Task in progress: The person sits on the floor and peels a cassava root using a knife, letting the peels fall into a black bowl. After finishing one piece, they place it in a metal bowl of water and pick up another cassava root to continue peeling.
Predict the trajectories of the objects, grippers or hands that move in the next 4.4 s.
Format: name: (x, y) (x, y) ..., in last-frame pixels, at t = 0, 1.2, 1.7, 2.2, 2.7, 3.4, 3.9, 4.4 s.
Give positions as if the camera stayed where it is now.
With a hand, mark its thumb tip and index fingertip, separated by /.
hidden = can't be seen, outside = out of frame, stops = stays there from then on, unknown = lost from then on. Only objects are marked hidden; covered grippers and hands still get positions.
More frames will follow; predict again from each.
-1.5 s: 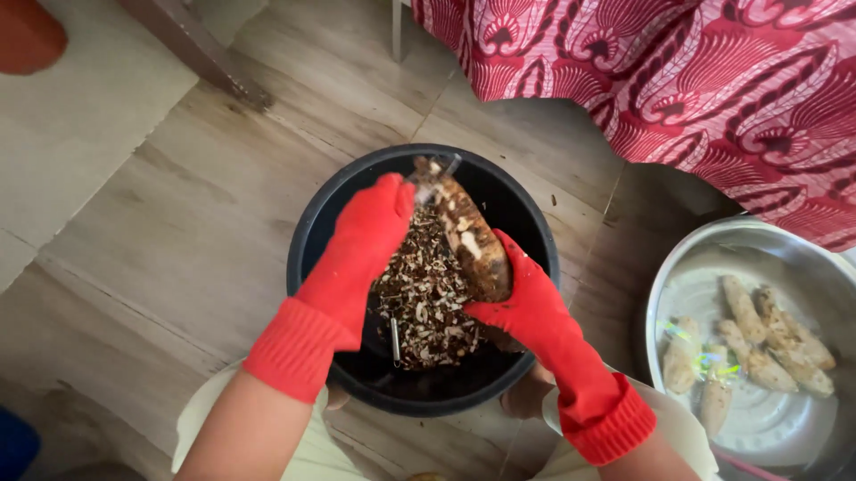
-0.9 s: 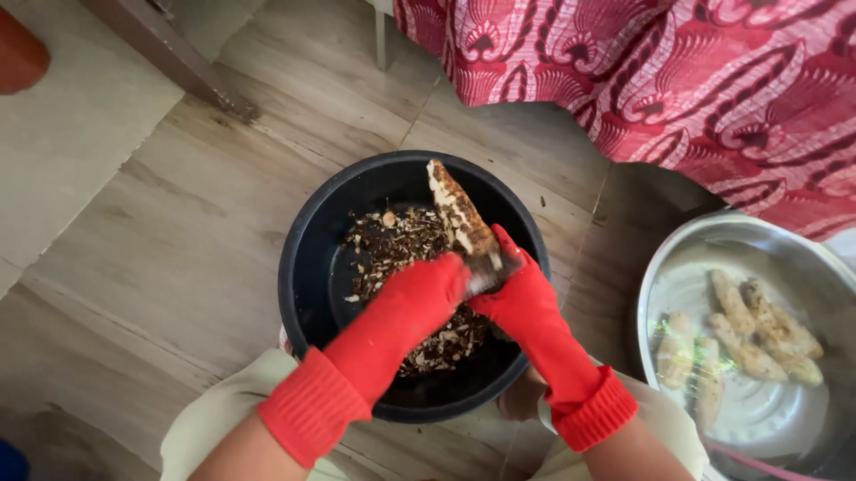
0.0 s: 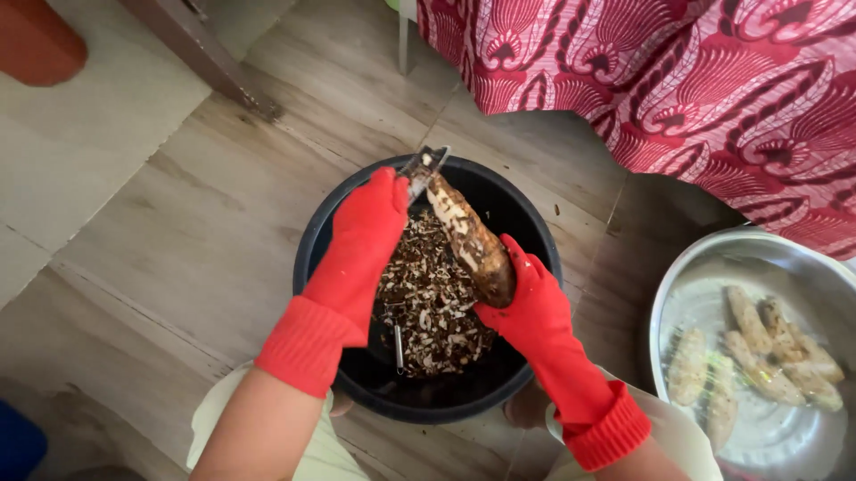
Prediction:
large tapered cassava root: (472, 240) (475, 250) (479, 242) (466, 242) (473, 251) (483, 253) (469, 259) (485, 254)
yellow-handled knife: (401, 191) (418, 212) (471, 284) (426, 226) (408, 188) (452, 270) (406, 197) (460, 298)
left hand: (408, 182)/(403, 185) (434, 215)/(424, 232) (478, 265)/(469, 267) (470, 213)/(453, 212) (427, 176)/(416, 194) (464, 254)/(446, 263) (400, 180)/(397, 192) (476, 282)/(466, 299)
right hand: (476, 311)/(504, 237) (488, 300)/(505, 232) (487, 292)/(508, 226) (465, 288)/(490, 231) (470, 336)/(490, 270) (470, 326)/(495, 270) (476, 336)/(502, 268) (482, 321)/(512, 268)

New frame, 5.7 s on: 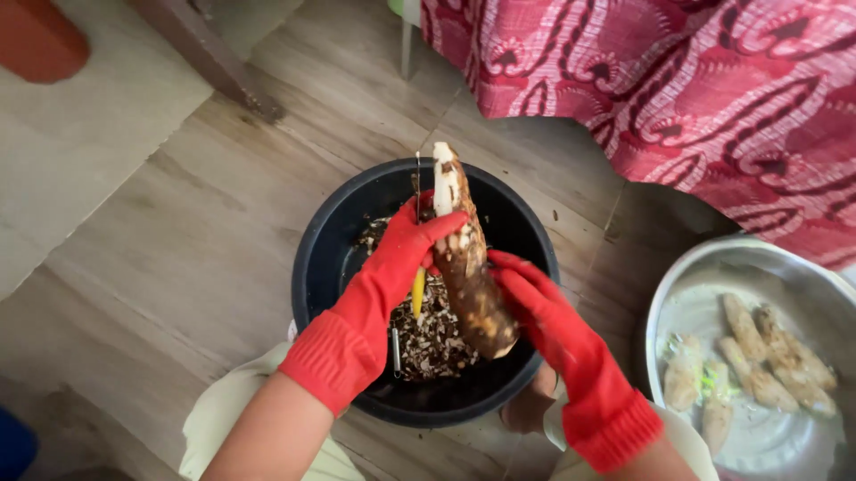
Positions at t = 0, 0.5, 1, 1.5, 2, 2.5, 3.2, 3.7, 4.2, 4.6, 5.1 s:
large tapered cassava root: (464, 257) (475, 283) (505, 258) (472, 273) (466, 272) (486, 258) (475, 257) (474, 257) (480, 253) (462, 263) (487, 243)
yellow-handled knife: (419, 234) (432, 198) (466, 287) (431, 226) (417, 196) (460, 294) (450, 266) (421, 213) (456, 285) (422, 246) (441, 223)
left hand: (472, 217)/(450, 206) (441, 177)/(429, 191) (474, 269)/(463, 286) (450, 206)/(427, 228) (419, 177)/(403, 189) (474, 271)/(450, 291) (459, 244)/(436, 263) (427, 190)/(405, 215) (467, 267)/(453, 293) (462, 214)/(447, 212) (435, 199)/(436, 218)
right hand: (498, 271)/(492, 249) (448, 342)/(476, 279) (485, 300)/(517, 263) (443, 332)/(475, 259) (436, 334)/(473, 258) (459, 298)/(494, 255) (457, 313)/(498, 262) (472, 309)/(505, 249) (468, 306)/(506, 256) (439, 275)/(455, 266) (526, 265)/(507, 249)

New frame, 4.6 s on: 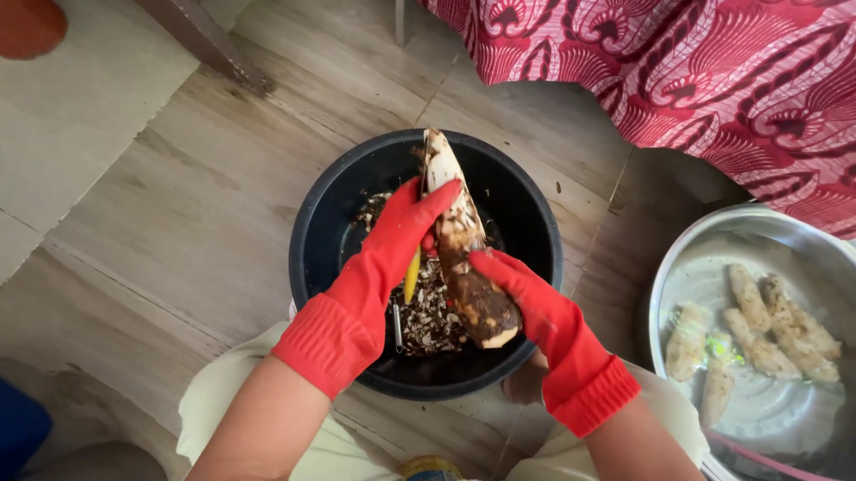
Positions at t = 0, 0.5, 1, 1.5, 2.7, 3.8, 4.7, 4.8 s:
large tapered cassava root: (461, 240) (488, 220) (503, 219) (491, 224) (475, 210) (485, 220) (497, 215) (492, 221)
yellow-handled knife: (420, 224) (439, 201) (481, 257) (461, 230) (430, 216) (454, 207) (476, 237) (450, 205)
left hand: (460, 190)/(445, 189) (433, 175)/(434, 196) (487, 228)/(474, 244) (470, 198)/(462, 220) (425, 166)/(445, 182) (476, 193)/(460, 214) (487, 230)/(464, 272) (456, 180)/(445, 202)
right hand: (437, 253)/(454, 245) (528, 242)/(508, 227) (538, 234)/(521, 236) (535, 231)/(499, 234) (530, 232)/(483, 223) (514, 239)/(498, 233) (522, 224)/(505, 217) (529, 231)/(501, 232)

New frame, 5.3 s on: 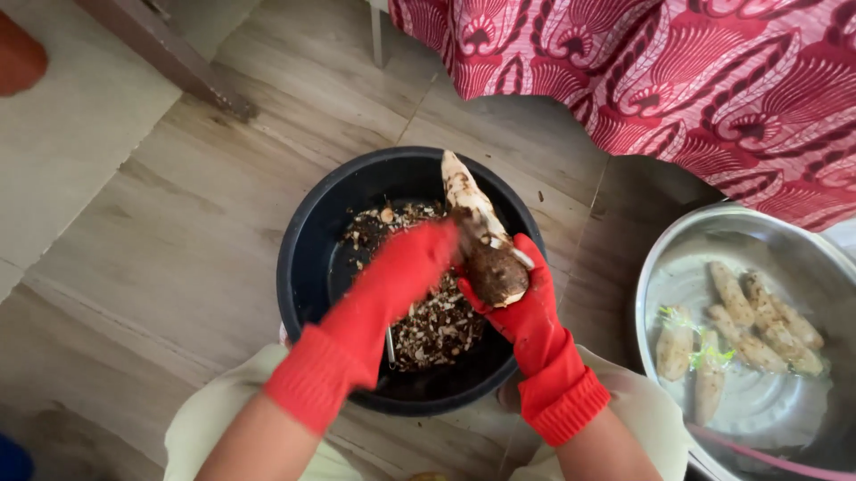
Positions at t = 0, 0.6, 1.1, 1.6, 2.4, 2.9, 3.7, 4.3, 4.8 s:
large tapered cassava root: (479, 230) (475, 236) (469, 235) (469, 240) (484, 234) (467, 256) (472, 237) stops
yellow-handled knife: (452, 238) (452, 230) (441, 223) (422, 203) (473, 279) (435, 213) (457, 245) (464, 268) (455, 251)
left hand: (450, 225)/(441, 253) (473, 215)/(458, 239) (456, 203)/(439, 225) (424, 183)/(423, 214) (483, 265)/(472, 292) (444, 204)/(434, 221) (477, 233)/(462, 262) (472, 254)/(458, 269) (467, 234)/(454, 258)
right hand: (528, 238)/(494, 245) (491, 252)/(472, 259) (484, 249)/(470, 244) (500, 254)/(479, 257) (497, 249)/(467, 251) (489, 252)/(458, 252) (506, 242)/(471, 251) (519, 237)/(474, 246) (520, 244)/(476, 248)

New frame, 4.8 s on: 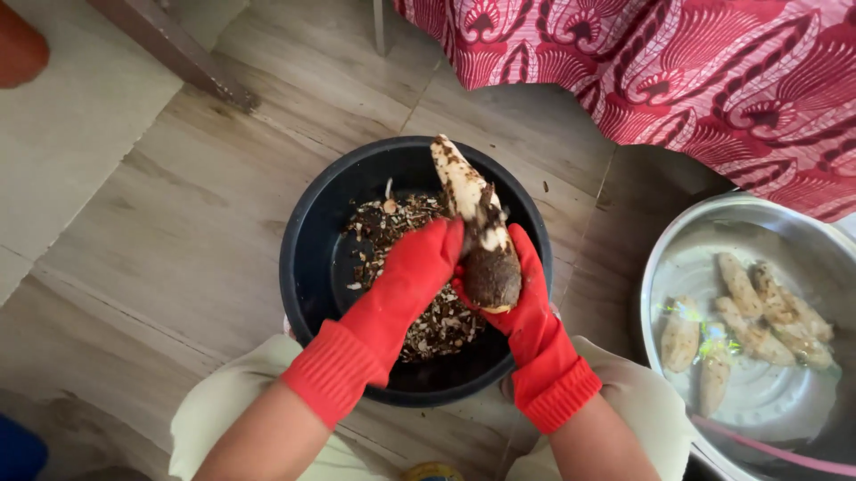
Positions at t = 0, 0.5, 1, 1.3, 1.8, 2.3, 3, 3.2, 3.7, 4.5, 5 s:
large tapered cassava root: (479, 224) (477, 224) (492, 218) (497, 220) (474, 242) (464, 244) (457, 244) (463, 241) (454, 237) (456, 238) (447, 255)
yellow-handled knife: (456, 242) (455, 227) (461, 229) (448, 198) (431, 221) (431, 220) (408, 192) (437, 226) (432, 242) (440, 255) (415, 264)
left hand: (468, 225)/(455, 249) (466, 229)/(454, 241) (468, 223)/(454, 239) (449, 200)/(454, 224) (437, 227)/(430, 249) (446, 229)/(434, 251) (408, 169)/(402, 189) (440, 206)/(426, 222) (438, 224)/(421, 240) (447, 235)/(436, 256) (453, 224)/(449, 248)
right hand: (522, 234)/(478, 238) (512, 226)/(471, 236) (528, 223)/(476, 237) (535, 240)/(493, 241) (502, 283)/(483, 257) (476, 281)/(473, 245) (452, 305)/(470, 240) (452, 294)/(473, 236) (445, 297)/(478, 241) (448, 296)/(490, 239) (431, 294)/(464, 248)

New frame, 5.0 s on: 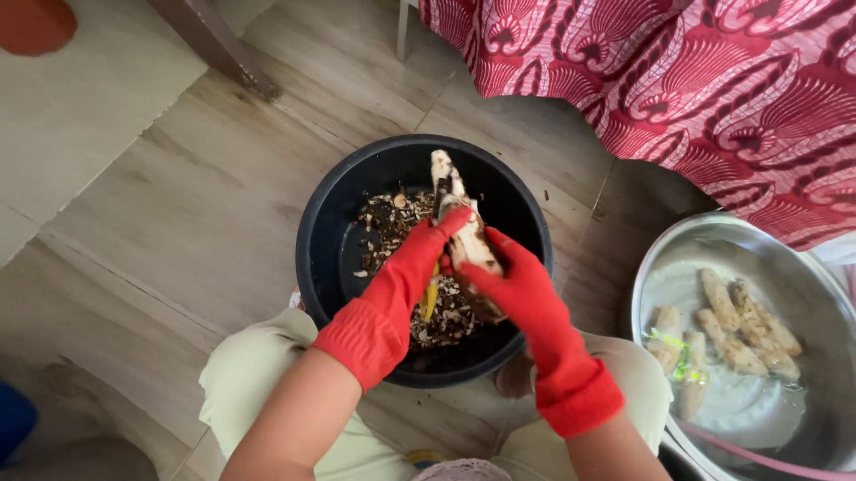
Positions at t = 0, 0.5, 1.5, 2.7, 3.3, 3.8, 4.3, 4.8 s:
yellow-handled knife: (436, 243) (455, 198) (471, 270) (427, 206) (434, 206) (457, 260) (459, 269) (457, 253)
left hand: (477, 206)/(467, 232) (466, 179)/(452, 197) (473, 257)/(461, 282) (429, 183)/(425, 204) (447, 197)/(432, 222) (468, 256)/(449, 281) (463, 258)/(450, 284) (466, 235)/(450, 257)
right hand: (452, 270)/(482, 232) (503, 272)/(499, 250) (491, 270)/(496, 256) (479, 291)/(490, 258) (461, 299)/(485, 256) (457, 288)/(482, 259) (458, 288)/(481, 263) (472, 277)/(492, 257)

